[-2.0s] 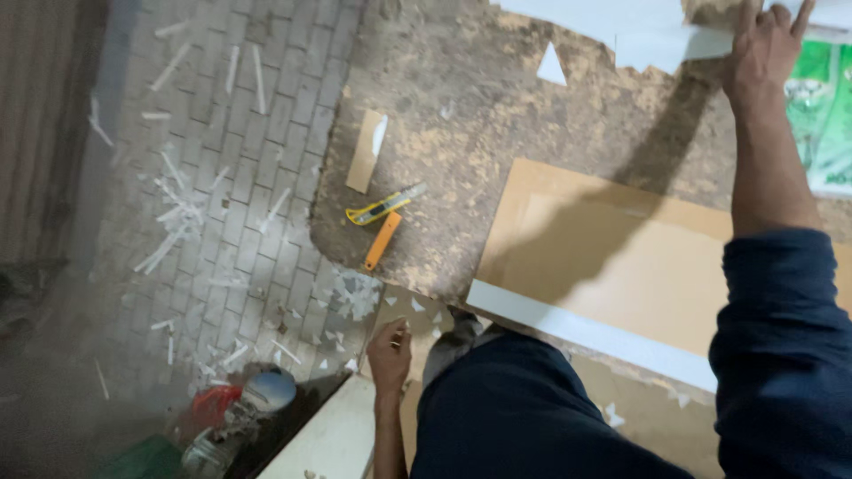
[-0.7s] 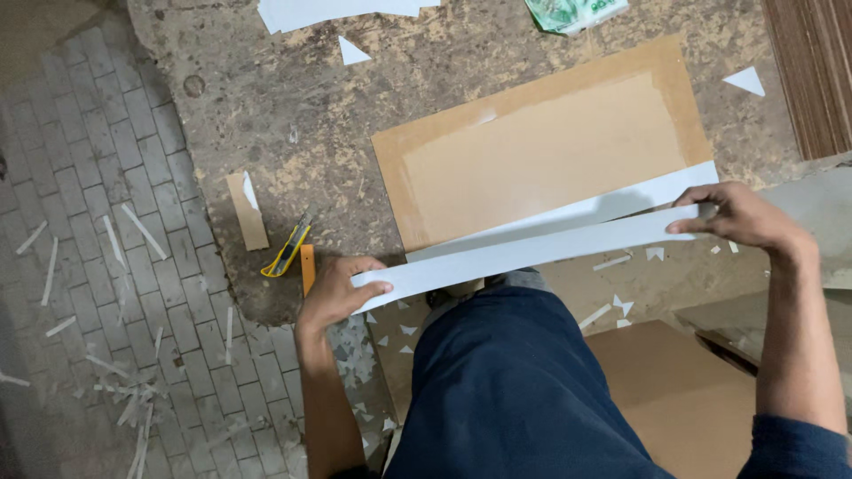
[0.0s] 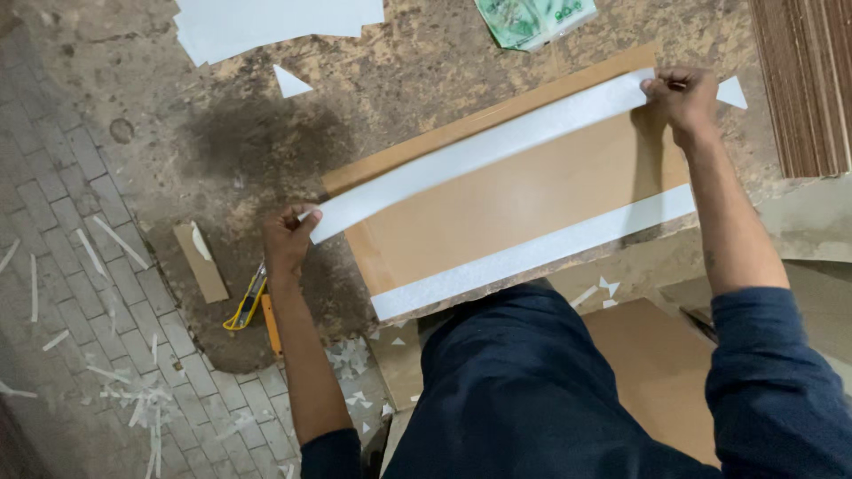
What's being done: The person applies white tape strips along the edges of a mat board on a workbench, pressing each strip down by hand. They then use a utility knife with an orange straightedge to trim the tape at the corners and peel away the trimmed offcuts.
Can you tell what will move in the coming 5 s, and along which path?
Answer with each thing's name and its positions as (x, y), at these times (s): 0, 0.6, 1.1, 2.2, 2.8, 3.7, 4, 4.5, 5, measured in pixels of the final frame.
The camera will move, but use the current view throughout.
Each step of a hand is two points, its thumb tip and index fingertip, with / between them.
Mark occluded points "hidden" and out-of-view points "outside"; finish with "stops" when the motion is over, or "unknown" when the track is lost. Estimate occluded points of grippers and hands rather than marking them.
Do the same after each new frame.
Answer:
long white tape strip: (479, 149) (489, 128) (497, 126) (499, 123) (499, 121) (504, 112) (504, 115) (499, 117) (489, 121)
left hand: (321, 212)/(317, 206) (330, 185)/(323, 180) (335, 182)/(326, 178) (340, 174)/(324, 174) (334, 171)/(318, 169) (339, 166)/(320, 161) (338, 167)/(319, 163) (338, 167)/(317, 160) (338, 163)/(314, 155)
right hand: (638, 76)/(644, 68) (643, 56)/(664, 48) (645, 53)/(668, 47) (638, 53)/(640, 49) (634, 57)/(641, 50) (646, 35)/(689, 20) (646, 51)/(681, 16) (531, 141)/(554, 86) (560, 103)/(607, 50)

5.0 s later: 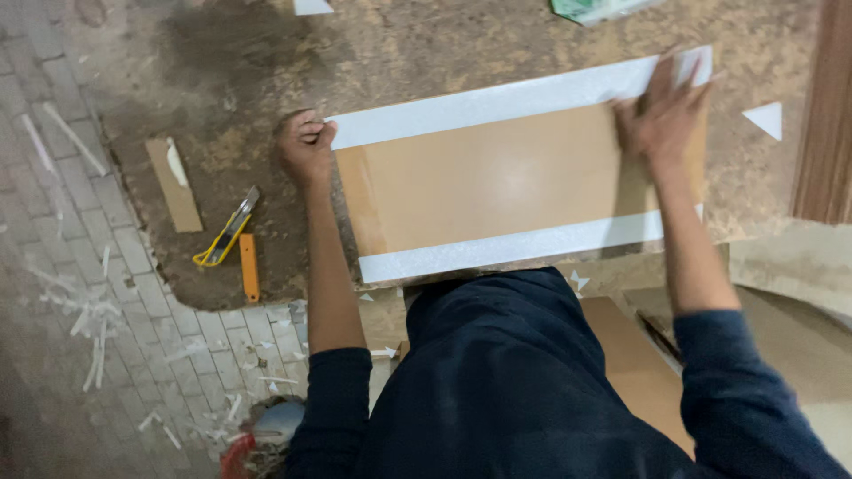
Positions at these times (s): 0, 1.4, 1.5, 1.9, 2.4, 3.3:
long white tape strip: (519, 98) (478, 119) stops
short white tape strip: hidden hidden hidden outside outside (373, 219)
left hand: (337, 109)/(311, 94) (328, 329)/(323, 323) (329, 324)/(323, 318) (339, 352)/(333, 346) (339, 315)/(311, 303) (374, 277)/(368, 267)
right hand: (597, 92)/(661, 42) outside outside outside (328, 4)/(328, 5) (346, 142)/(359, 134)

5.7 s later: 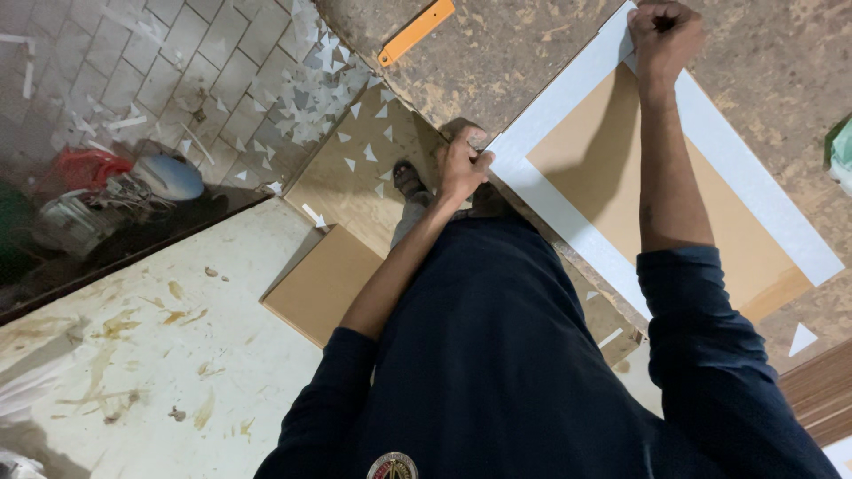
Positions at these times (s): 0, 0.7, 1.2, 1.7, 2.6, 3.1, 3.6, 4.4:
left hand: (499, 145)/(489, 122) (502, 145)/(492, 134) (503, 146)/(497, 141) (505, 146)/(498, 142) (505, 144)/(501, 140) (463, 161)/(461, 149) (403, 221)/(398, 213) (440, 282)/(428, 264)

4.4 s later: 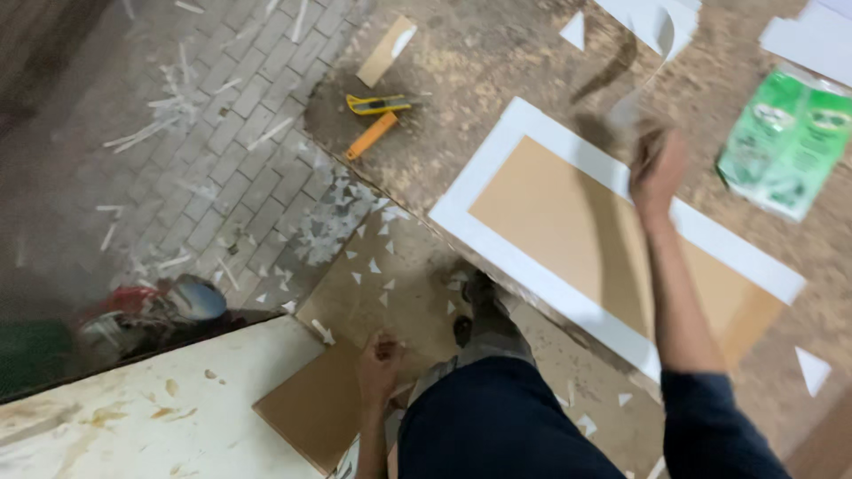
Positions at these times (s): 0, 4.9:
short white tape strip: (648, 77) (742, 331)
left hand: (405, 344)/(395, 330) (700, 397)/(691, 391)

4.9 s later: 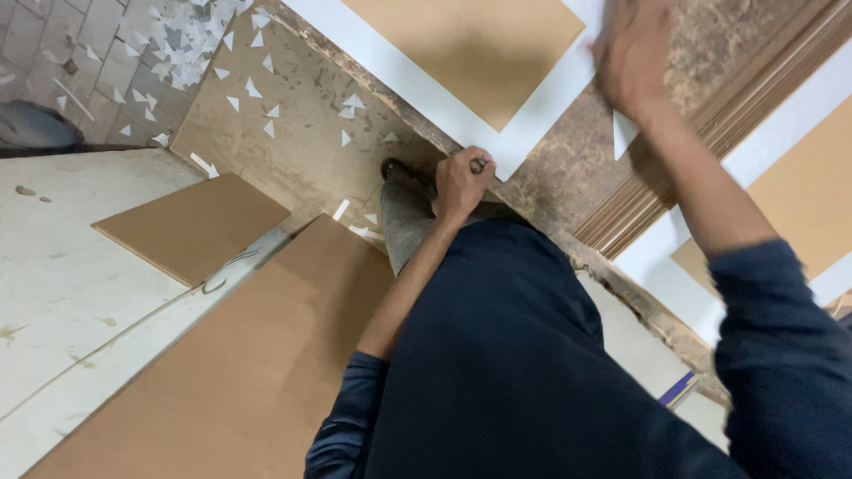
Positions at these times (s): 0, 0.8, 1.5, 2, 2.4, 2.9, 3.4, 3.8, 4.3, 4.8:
left hand: (499, 157)/(493, 152) (499, 157)/(495, 153) (397, 101)/(393, 92) outside outside outside outside outside outside outside

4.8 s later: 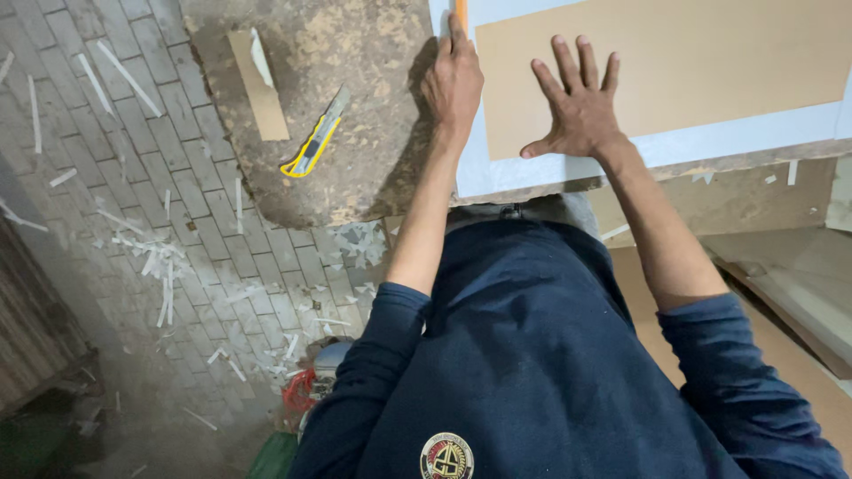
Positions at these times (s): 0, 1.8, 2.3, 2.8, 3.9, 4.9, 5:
orange straightedge: (461, 19) outside outside outside outside (523, 174) (502, 181)
left hand: (467, 30)/outside outside outside outside (844, 108)/outside (526, 187)/(511, 163) (506, 194)/(489, 172)

